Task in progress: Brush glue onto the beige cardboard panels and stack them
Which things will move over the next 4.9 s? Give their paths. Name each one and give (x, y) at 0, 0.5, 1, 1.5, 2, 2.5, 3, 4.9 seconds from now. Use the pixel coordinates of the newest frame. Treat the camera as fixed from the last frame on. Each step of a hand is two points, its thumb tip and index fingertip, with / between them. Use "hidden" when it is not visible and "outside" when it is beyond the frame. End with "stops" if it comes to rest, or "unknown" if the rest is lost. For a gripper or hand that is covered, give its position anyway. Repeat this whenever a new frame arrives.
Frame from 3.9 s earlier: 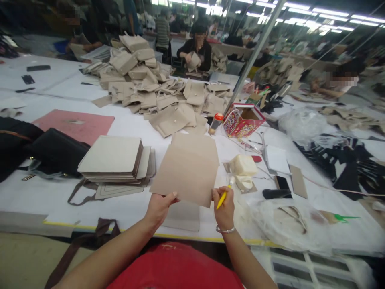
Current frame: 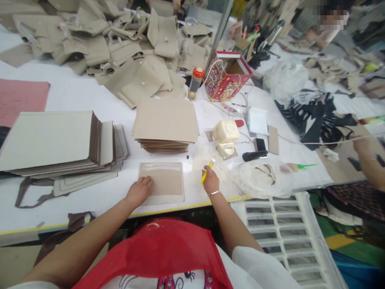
yellow-handled glue brush: (208, 170) (210, 171) (185, 180) (183, 167) (180, 164) (181, 165) (191, 175) hidden
thin translucent white strip: hidden hidden (172, 182) (161, 167) (159, 165) (159, 166) (157, 165) hidden
left hand: (151, 190)/(153, 184) (163, 186)/(161, 173) (166, 175)/(164, 176) (145, 167)/(144, 173) (144, 165)/(142, 171) (144, 165)/(140, 171) (82, 169)/(57, 157) (163, 204)/(166, 199)
right hand: (203, 172)/(203, 168) (206, 169)/(206, 165) (176, 188)/(181, 179) (178, 167)/(180, 165) (175, 165)/(177, 161) (175, 165)/(178, 160) (183, 177)/(187, 170) unknown

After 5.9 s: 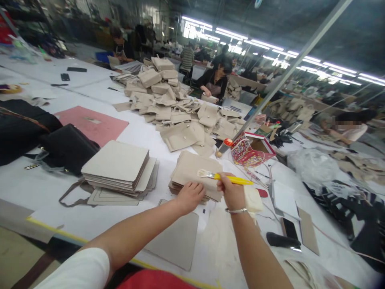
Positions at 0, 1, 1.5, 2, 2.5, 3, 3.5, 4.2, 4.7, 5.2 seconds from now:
yellow-handled glue brush: (263, 223) (237, 180) (280, 231) (231, 225) (209, 259) (197, 245) (197, 243) (197, 241) stops
beige cardboard panel: (197, 172) (197, 172) (202, 174) (188, 184) (176, 230) (172, 225) stops
left hand: (201, 197)/(205, 192) (203, 196)/(203, 189) (205, 193)/(202, 189) (187, 206)/(184, 195) (147, 221)/(151, 220) (152, 220)/(149, 224) stops

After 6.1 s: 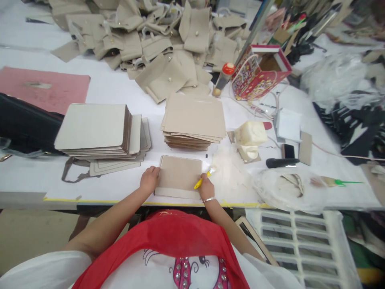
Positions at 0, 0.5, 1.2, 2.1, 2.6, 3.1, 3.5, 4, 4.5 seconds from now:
yellow-handled glue brush: (203, 179) (213, 178) (229, 177) (217, 180) (219, 172) (216, 182) (217, 184) (234, 180) (245, 178)
left hand: (161, 176)/(162, 173) (171, 184)/(174, 175) (173, 185)/(175, 178) (186, 185)/(190, 176) (192, 189)/(196, 179) (192, 189)/(195, 180) (191, 189)/(194, 180) (217, 183)/(219, 178) (218, 188)/(214, 189)

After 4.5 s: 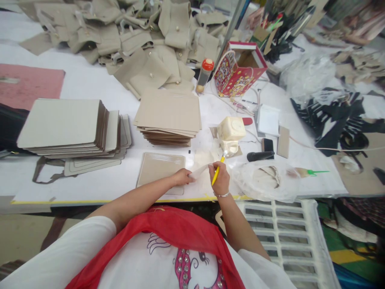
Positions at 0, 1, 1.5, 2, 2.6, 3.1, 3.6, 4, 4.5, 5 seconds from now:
yellow-handled glue brush: (218, 169) (189, 162) (185, 159) (184, 158) (188, 157) (187, 167) (166, 176) (182, 181) (184, 177) (240, 135)
pale grey rounded panel: (60, 123) (60, 123) (60, 123) (60, 123) (60, 123) (60, 123) (76, 150) (153, 176) (159, 172) (160, 178)
thin translucent white strip: (200, 172) (162, 160) (161, 157) (160, 156) (162, 157) (149, 156) (149, 156) hidden hidden hidden
left hand: (195, 181)/(192, 183) (147, 162)/(147, 165) (145, 157)/(147, 160) (144, 157)/(146, 161) (146, 157)/(145, 162) (79, 147)/(56, 129) (86, 170)/(94, 164) (158, 198)/(162, 195) (155, 194)/(160, 186) (172, 157)/(178, 145)
right hand: (211, 167)/(213, 166) (182, 162)/(186, 159) (179, 158)/(183, 156) (178, 157)/(182, 155) (181, 158)/(186, 153) (178, 169)/(183, 163) (157, 181)/(160, 174) (175, 182)/(178, 179) (179, 179)/(180, 174) (234, 128)/(231, 121)

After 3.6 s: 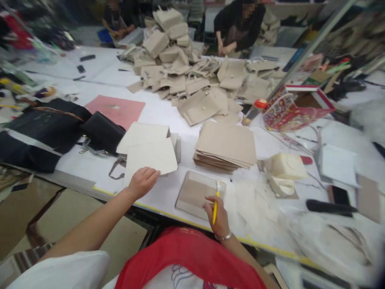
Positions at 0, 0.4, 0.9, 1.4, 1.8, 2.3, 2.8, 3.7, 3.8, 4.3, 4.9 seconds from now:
yellow-handled glue brush: (216, 203) (227, 212) (227, 209) (324, 185) (221, 134) (268, 127) (269, 182) (262, 192) (259, 196) (235, 214) (226, 206)
beige cardboard panel: (227, 141) (227, 141) (227, 141) (227, 141) (227, 141) (227, 141) (227, 141) (211, 161) (211, 168) (202, 198) (200, 191)
pale grey rounded panel: (150, 161) (197, 198) (202, 195) (202, 202) stops
left hand: (156, 179)/(161, 175) (200, 223)/(204, 221) (195, 217)/(201, 210) (229, 186)/(239, 177) (236, 176)/(240, 158) (237, 172)/(242, 159) (236, 165)/(239, 156) (209, 179)/(205, 168) (203, 185)/(204, 176) (182, 194)/(181, 198) (182, 187)/(180, 192)
right hand: (207, 205)/(209, 199) (220, 212)/(222, 209) (221, 209)/(222, 204) (316, 176)/(307, 167) (219, 129)/(219, 133) (264, 124)/(262, 129) (265, 182)/(260, 174) (247, 188)/(253, 185) (245, 193)/(252, 190) (226, 212)/(230, 210) (220, 203)/(223, 201)

